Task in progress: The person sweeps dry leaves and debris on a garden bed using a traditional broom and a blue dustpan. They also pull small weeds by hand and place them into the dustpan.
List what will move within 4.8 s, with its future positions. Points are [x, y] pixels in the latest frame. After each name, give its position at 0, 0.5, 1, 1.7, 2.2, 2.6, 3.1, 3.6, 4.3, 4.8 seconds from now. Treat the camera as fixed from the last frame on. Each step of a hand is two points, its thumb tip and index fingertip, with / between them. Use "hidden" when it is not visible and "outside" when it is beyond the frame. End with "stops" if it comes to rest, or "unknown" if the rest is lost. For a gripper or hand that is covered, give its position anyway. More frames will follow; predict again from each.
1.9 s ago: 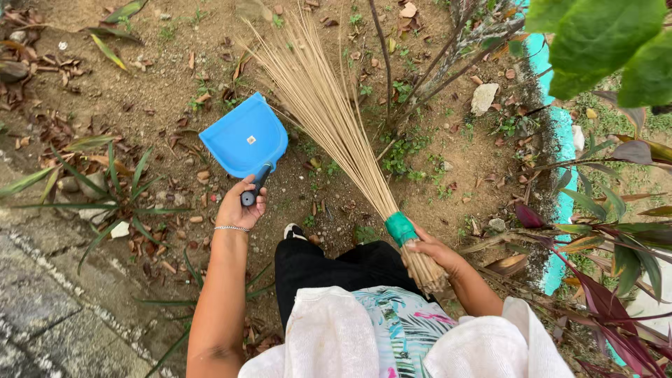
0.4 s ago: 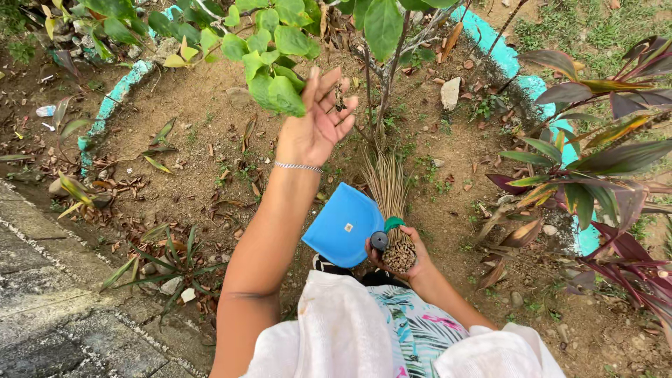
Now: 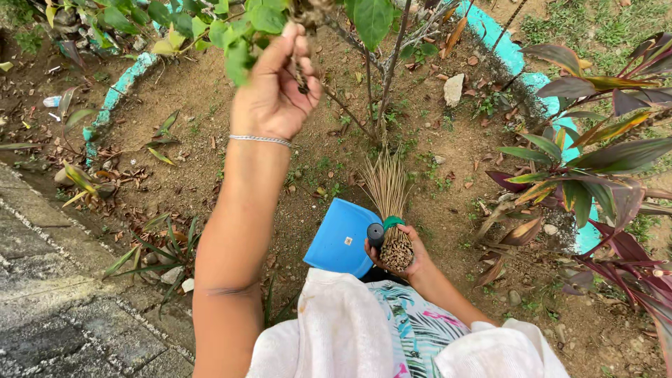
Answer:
straw broom with green binding: [390, 205] [376, 199] [377, 196] [303, 191] [246, 177] [247, 170] [296, 171] [286, 181] [252, 191] [255, 178]
blue dustpan with long black handle: [344, 239] [337, 236] [339, 234] [304, 235] [269, 223] [247, 212] [266, 219] [262, 230] [261, 249] [260, 224]
left hand: [288, 28]/[296, 30] [258, 2]/[269, 18] [212, 33]/[206, 37] [185, 201]/[187, 206] [258, 236]/[253, 200] [285, 251]/[281, 230] [280, 263]/[283, 254] [270, 299]/[276, 285] [275, 307]/[280, 291] [275, 277]/[282, 266]
right hand: [400, 226]/[372, 233] [390, 220]/[366, 230] [389, 222]/[363, 232] [353, 215]/[338, 227] [311, 205]/[296, 220] [353, 221]/[340, 236] [342, 212]/[338, 225] [336, 222]/[332, 237] [326, 220]/[315, 238] [325, 221]/[321, 236]

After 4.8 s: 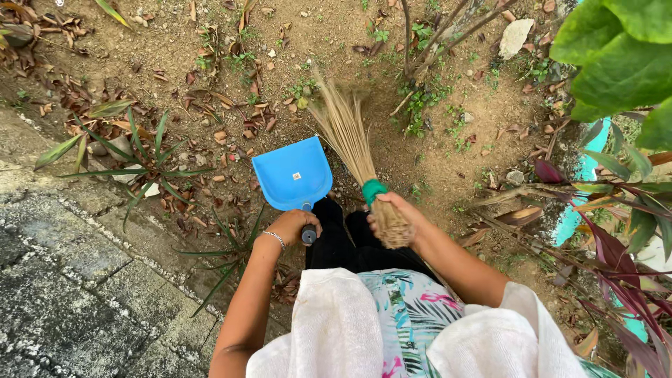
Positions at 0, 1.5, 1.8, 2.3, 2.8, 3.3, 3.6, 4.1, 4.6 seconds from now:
straw broom with green binding: [355, 155] [349, 67] [331, 72] [357, 97] stops
blue dustpan with long black handle: [293, 175] [296, 91] [321, 84] [350, 96] [341, 93] [350, 100] [351, 102] [347, 98] [337, 90]
left hand: [306, 243]/[316, 233] [290, 148]/[304, 146] [309, 92]/[297, 77] [326, 107]/[317, 102] [300, 135]/[292, 119] [341, 119]/[324, 116] [364, 127]/[351, 116] [339, 112]/[326, 106] [311, 106]/[293, 103]
right hand: [382, 196]/[369, 209] [376, 161]/[390, 139] [345, 162]/[357, 147] [345, 148]/[350, 134] [408, 114]/[412, 119] [390, 126]/[387, 126] [389, 124]/[396, 113] [418, 117]/[417, 125] [352, 132]/[362, 119]

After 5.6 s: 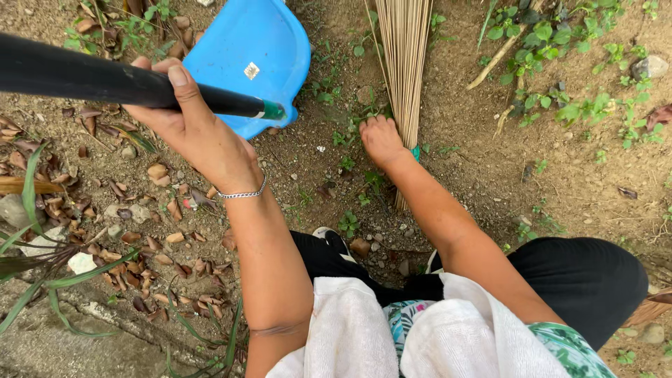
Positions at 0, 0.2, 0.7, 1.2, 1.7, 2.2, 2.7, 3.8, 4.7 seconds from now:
blue dustpan with long black handle: [248, 65] [224, 69] [186, 90] [206, 89] [208, 92] [211, 97] [209, 89] [212, 98] [225, 95]
small green weed clump: [374, 183] [374, 183] [374, 183] [374, 183] [367, 182] [328, 146] [297, 101] stops
left hand: [172, 74]/[136, 67] [130, 92]/[77, 91] [96, 109]/[58, 115] [122, 102]/[89, 107] [129, 99]/[100, 100] [135, 95]/[105, 95] [129, 94]/[100, 94] [74, 125]/[39, 165] [415, 162]/[388, 144]
right hand: [370, 136]/[367, 131] [378, 139]/[371, 134] [372, 127]/[371, 102] [361, 134]/[354, 132] [371, 201]/[377, 199] [331, 163]/[343, 133] [352, 226]/[347, 223] [539, 88]/[554, 70] [509, 101]/[534, 86]

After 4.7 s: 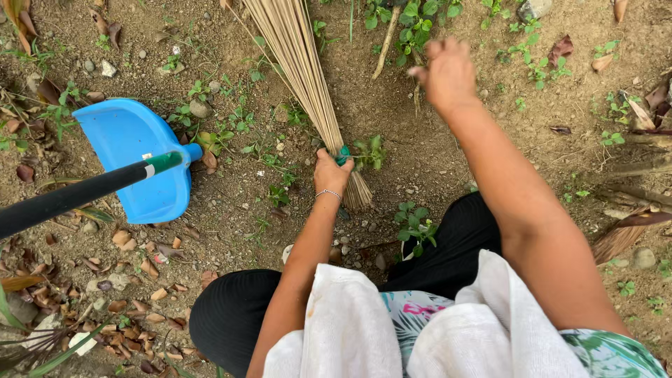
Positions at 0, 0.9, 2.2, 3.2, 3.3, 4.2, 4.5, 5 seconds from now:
straw broom with green binding: [304, 73] [218, 80] [235, 77] [252, 68] [258, 68] [251, 65] [250, 69] [244, 72]
left hand: [350, 160]/[323, 151] [234, 149]/[264, 128] [272, 147]/[286, 131] [291, 137]/[302, 123] [294, 137]/[305, 123] [294, 134]/[304, 121] [291, 138]/[301, 124] [284, 140]/[295, 128]
right hand: [406, 80]/[426, 60] [357, 61]/[363, 1] outside [409, 58]/[418, 66] [387, 84]/[388, 83] [429, 82]/[457, 85] [400, 106]/[394, 105] [365, 68]/[365, 63]

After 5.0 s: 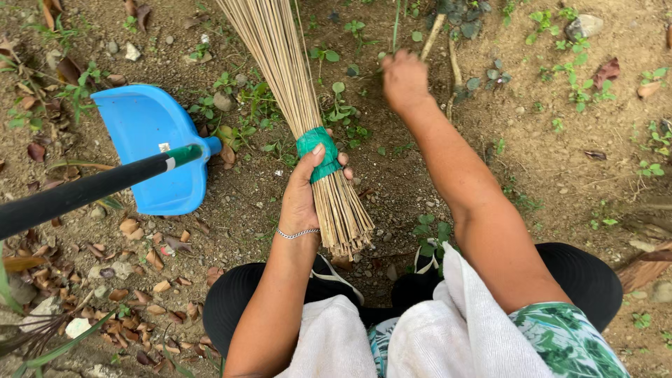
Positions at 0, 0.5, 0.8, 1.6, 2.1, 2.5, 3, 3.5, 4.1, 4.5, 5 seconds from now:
straw broom with green binding: [284, 71] [313, 71] [312, 67] [309, 65] [318, 62] [322, 64] [318, 62] [316, 69] [331, 69] [336, 67] [323, 48]
long leafy green weed: [430, 235] [430, 235] [430, 235] [430, 235] [430, 235] [430, 235] [430, 235] [430, 235] [436, 248] [422, 271] [425, 275]
reddish-brown dry leaf: [606, 71] [606, 71] [606, 71] [606, 71] [600, 86] [547, 69] stops
left hand: [320, 148]/[329, 135] [356, 157]/[353, 156] [354, 156]/[352, 154] [350, 154]/[349, 149] [356, 154]/[354, 145] [360, 152]/[357, 142] [355, 149]/[354, 139] [352, 149]/[353, 141] [362, 130]/[362, 127] [369, 130]/[369, 132] [369, 130]/[368, 126]
right hand: [399, 75]/[399, 69] [542, 66]/[574, 51] [532, 75]/[539, 74] [550, 87]/[548, 94] [592, 94]/[592, 101] [573, 96]/[578, 109] [550, 119]/[560, 125] [486, 144]/[501, 143] [422, 234]/[453, 240] [413, 218]/[412, 223] [414, 229]/[412, 229]

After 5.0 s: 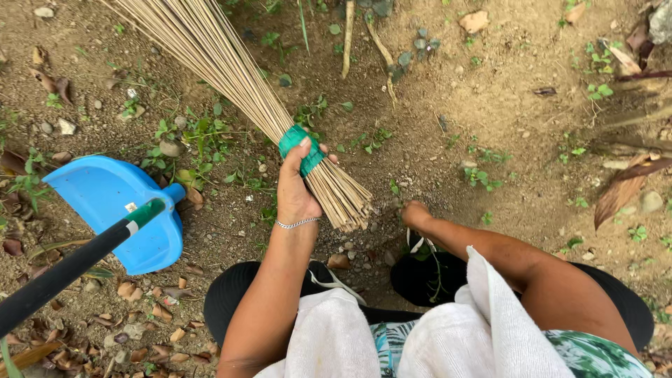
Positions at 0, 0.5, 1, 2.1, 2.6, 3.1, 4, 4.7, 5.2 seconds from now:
straw broom with green binding: [236, 79] [231, 85] [171, 98] [167, 77] [159, 79] [108, 141] [85, 198] stops
long leafy green weed: [422, 252] [340, 83] stops
left hand: [308, 143]/[308, 138] [295, 148]/[299, 146] [262, 167]/[246, 152] [253, 132]/[255, 134] [245, 136]/[247, 135] [168, 187]/[174, 156] [120, 240]/[139, 194] [117, 240]/[136, 193] [125, 241]/[144, 194]
right hand: [399, 212]/[398, 212] [400, 86]/[412, 54] [479, 171]/[486, 170] [469, 178]/[473, 176] [508, 157]/[510, 149] [312, 167]/[300, 133] [284, 197]/[287, 193] [238, 217]/[239, 210] [242, 239]/[240, 231]

